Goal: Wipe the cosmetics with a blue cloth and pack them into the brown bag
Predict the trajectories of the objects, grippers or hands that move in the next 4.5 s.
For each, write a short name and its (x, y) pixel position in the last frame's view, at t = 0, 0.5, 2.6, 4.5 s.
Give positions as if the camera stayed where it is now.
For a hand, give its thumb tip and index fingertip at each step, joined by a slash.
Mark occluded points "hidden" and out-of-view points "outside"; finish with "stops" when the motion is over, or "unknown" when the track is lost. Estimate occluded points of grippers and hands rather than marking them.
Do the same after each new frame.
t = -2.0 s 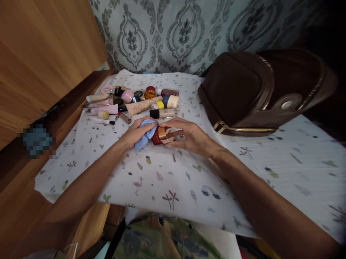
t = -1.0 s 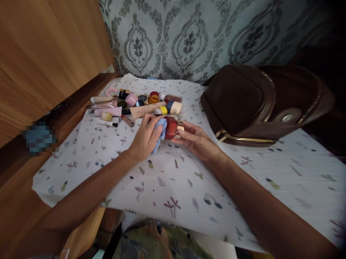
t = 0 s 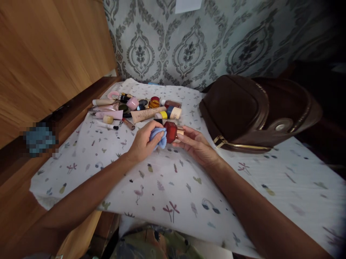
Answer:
blue cloth: (159, 137) (156, 139) hidden (238, 134)
red faceted jar with rose-gold lid: (172, 132) (171, 131) outside (237, 97)
brown leather cosmetic bag: (256, 112) (256, 112) (256, 112) (245, 116)
left hand: (162, 132)/(164, 132) (159, 124)/(161, 123) unknown
right hand: (177, 135)/(174, 129) (180, 135)/(172, 128) (327, 87)/(334, 70) (221, 101)/(228, 98)

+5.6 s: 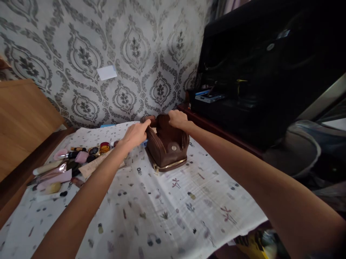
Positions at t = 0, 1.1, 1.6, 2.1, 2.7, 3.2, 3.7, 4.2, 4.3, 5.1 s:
blue cloth: hidden hidden (147, 178) (135, 176) (97, 161) (108, 154) (105, 163) (100, 177) (104, 186) (109, 191)
red round jar with gold lid: (105, 147) (105, 147) (105, 147) (105, 147) (105, 147) (105, 147) (104, 153) (103, 160) (109, 166) (118, 173)
left hand: (142, 132)/(148, 126) (148, 168)/(148, 160) (148, 171)/(148, 160) (133, 169)/(134, 162) (91, 154)/(93, 150) (102, 151)/(104, 139) unknown

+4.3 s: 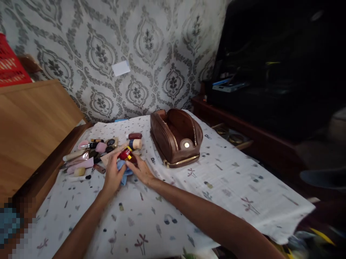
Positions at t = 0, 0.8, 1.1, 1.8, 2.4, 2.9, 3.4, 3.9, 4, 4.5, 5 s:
blue cloth: (124, 171) (128, 176) (118, 172) (125, 174) (132, 177) (130, 174) (125, 171) (129, 171) (129, 171) (127, 171) (126, 168)
red round jar with gold lid: (126, 155) (134, 161) (134, 162) (134, 166) (141, 167) (143, 168) (135, 170) (138, 170) (138, 170) (137, 169) (136, 164)
left hand: (124, 161)/(122, 151) (131, 175)/(129, 171) (117, 167)/(118, 166) (120, 166)/(122, 162) (130, 167)/(133, 161) (132, 172)/(132, 161) (123, 164)/(125, 159) (138, 180)/(133, 160) (137, 179)/(133, 161) (137, 180)/(132, 162) (135, 175)/(129, 158)
right hand: (127, 162)/(128, 156) (129, 168)/(131, 156) (129, 168)/(130, 156) (126, 176)/(123, 164) (130, 179)/(131, 166) (131, 178)/(130, 165) (129, 181)/(127, 165) (130, 169)/(133, 167) (130, 169)/(133, 168) (130, 172)/(131, 165) (130, 174)/(134, 161)

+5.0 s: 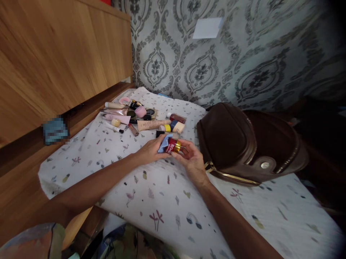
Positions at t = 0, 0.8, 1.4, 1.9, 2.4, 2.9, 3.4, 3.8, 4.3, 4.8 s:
blue cloth: (164, 144) (167, 142) (160, 149) (159, 151) (164, 153) (239, 148) (235, 151) (233, 152) (229, 152) (189, 143)
red round jar with gold lid: (174, 146) (178, 144) (176, 144) (180, 141) (195, 140) outside (259, 129) (238, 131) (261, 136) hidden
brown leather cosmetic bag: (248, 144) (248, 144) (248, 144) (248, 144) (248, 144) (248, 144) (253, 149) (253, 148) (253, 148) (255, 145)
left hand: (172, 156)/(171, 136) (172, 152)/(174, 132) (173, 152)/(172, 145) (174, 149)/(169, 150) (177, 149)/(170, 152) (223, 141)/(265, 142) (218, 144)/(261, 142) (215, 147)/(261, 142) (212, 145)/(256, 141) (191, 144)/(199, 145)
right hand: (172, 153)/(178, 142) (185, 144)/(177, 143) (179, 148)/(178, 139) (177, 148)/(182, 138) (183, 146)/(190, 133) (307, 110)/(329, 91) (236, 137)/(239, 129) (222, 129)/(224, 127) (252, 109)/(245, 114) (194, 152)/(194, 158)

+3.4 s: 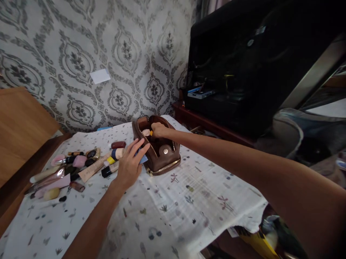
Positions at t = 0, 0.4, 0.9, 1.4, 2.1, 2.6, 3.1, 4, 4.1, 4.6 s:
blue cloth: (143, 158) (142, 160) (142, 160) (123, 168) (104, 177) (97, 176) (80, 174) (99, 153) (98, 152) (89, 153)
red round jar with gold lid: (151, 133) (149, 137) (149, 140) hidden hidden hidden hidden hidden hidden hidden
left hand: (134, 159)/(149, 145) (134, 162)/(148, 145) (133, 162)/(148, 145) (125, 168)/(131, 164) (100, 175)/(106, 168) (94, 170)/(100, 163) (78, 159)/(83, 154) (102, 155)/(95, 148) (101, 155)/(96, 146) (98, 152)/(87, 142)
right hand: (151, 141)/(152, 134) (145, 139)/(147, 135) (144, 122)/(145, 125) (116, 181)/(124, 182) (116, 179)/(113, 175) stops

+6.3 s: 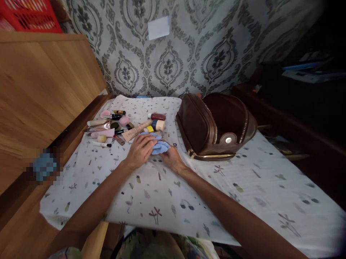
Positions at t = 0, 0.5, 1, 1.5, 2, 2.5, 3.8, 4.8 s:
blue cloth: (158, 146) (148, 143) (149, 145) (152, 145) (161, 151) (160, 161) (140, 148) (144, 150)
gold and black compact: (156, 142) (157, 141) (159, 146) (159, 148) (159, 149) (159, 150) (154, 148) (158, 152)
left hand: (153, 147)/(158, 144) (145, 145)/(147, 142) (146, 146)/(149, 140) (148, 145)/(150, 142) (155, 155)/(164, 151) (155, 163)/(155, 161) (140, 146)/(141, 148) (144, 144)/(139, 153)
right hand: (156, 150)/(154, 149) (155, 148)/(157, 146) (158, 143)/(158, 139) unknown

